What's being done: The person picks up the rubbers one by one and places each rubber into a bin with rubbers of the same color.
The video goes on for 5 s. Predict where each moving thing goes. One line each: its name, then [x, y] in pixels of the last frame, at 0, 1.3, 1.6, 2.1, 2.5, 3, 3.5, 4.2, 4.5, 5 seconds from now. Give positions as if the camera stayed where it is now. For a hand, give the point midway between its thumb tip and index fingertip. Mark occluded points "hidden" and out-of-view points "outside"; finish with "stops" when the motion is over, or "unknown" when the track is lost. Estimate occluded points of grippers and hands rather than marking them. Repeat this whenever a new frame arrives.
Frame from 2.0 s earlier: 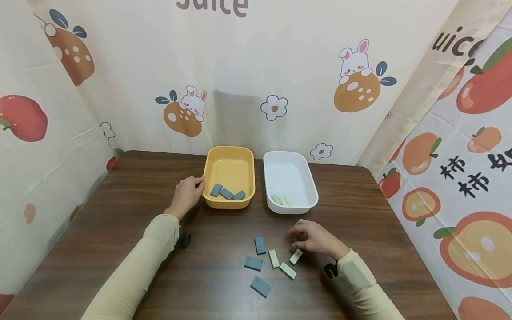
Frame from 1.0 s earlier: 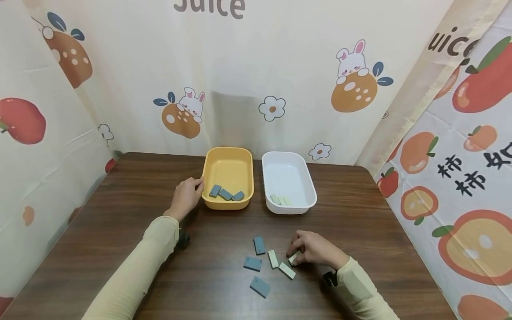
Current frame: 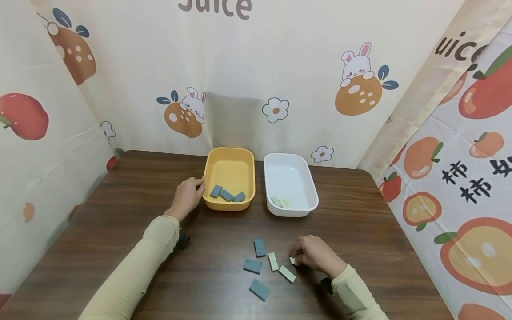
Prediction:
pale green rubber: [294, 260] [292, 233] [294, 224] [298, 212] [298, 202] [297, 198] [294, 198] [293, 203] stops
right hand: [295, 264] [293, 238] [293, 229] [297, 215] [299, 204] [297, 198] [295, 200] [297, 203] [298, 203] [294, 195]

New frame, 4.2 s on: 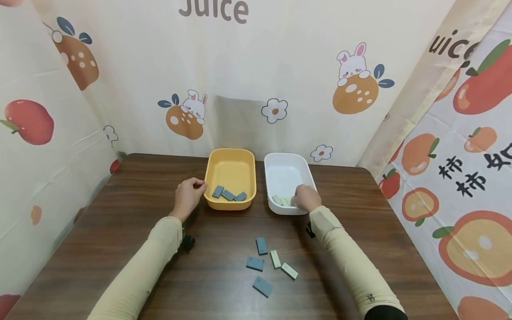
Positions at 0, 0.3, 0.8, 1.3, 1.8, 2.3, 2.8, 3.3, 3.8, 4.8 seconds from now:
left hand: [204, 184] [204, 184] [204, 184] [204, 185] [204, 185] [204, 185] [204, 186] [207, 187] [217, 190] [243, 210]
right hand: [297, 201] [298, 201] [294, 193] [301, 188] [316, 189] [320, 196] stops

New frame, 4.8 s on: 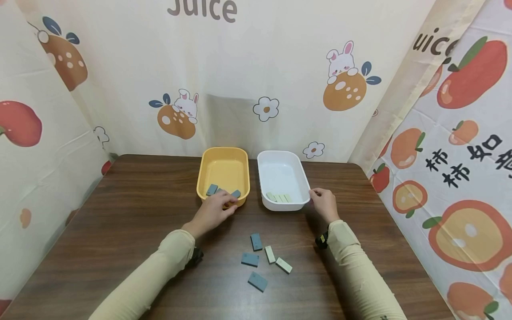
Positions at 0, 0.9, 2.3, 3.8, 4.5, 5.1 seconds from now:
blue-grey rubber: [256, 242] [256, 242] [255, 241] [246, 221] [241, 204] [232, 194]
left hand: [237, 207] [256, 228] [258, 248] [251, 226] [244, 207] [237, 197]

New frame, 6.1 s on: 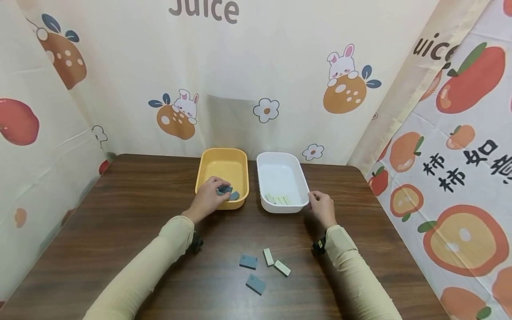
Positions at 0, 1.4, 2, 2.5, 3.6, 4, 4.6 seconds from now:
left hand: [230, 191] [231, 190] [231, 191] [231, 184] [201, 177] stops

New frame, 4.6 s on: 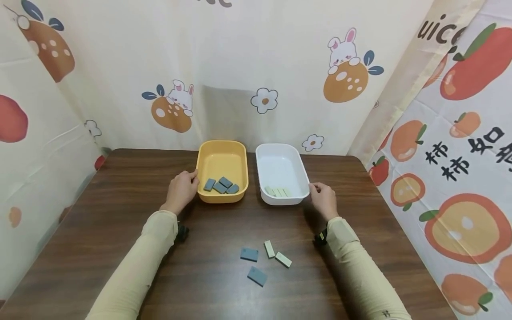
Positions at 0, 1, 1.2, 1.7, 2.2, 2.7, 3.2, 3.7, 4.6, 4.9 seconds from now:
pale green rubber: [283, 260] [283, 260] [283, 260] [281, 256] [282, 256] [282, 249] [282, 238] [286, 225] [287, 194] [287, 190]
right hand: [312, 185] [283, 242] [280, 253] [281, 261] [283, 260] [283, 252] [283, 242] [286, 229] [289, 198] [289, 193]

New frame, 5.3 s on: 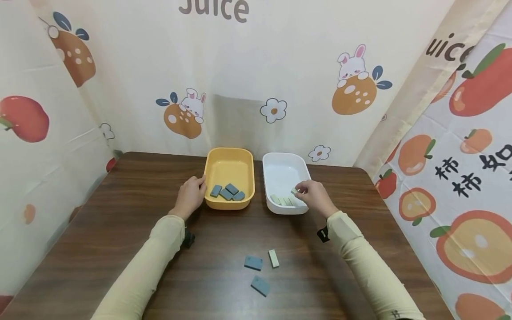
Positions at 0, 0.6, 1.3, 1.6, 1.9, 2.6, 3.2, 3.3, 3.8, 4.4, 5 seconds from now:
right hand: [296, 194] [292, 190] [288, 192] [288, 192] [289, 190] [301, 188] [320, 189] [321, 192] [318, 197] stops

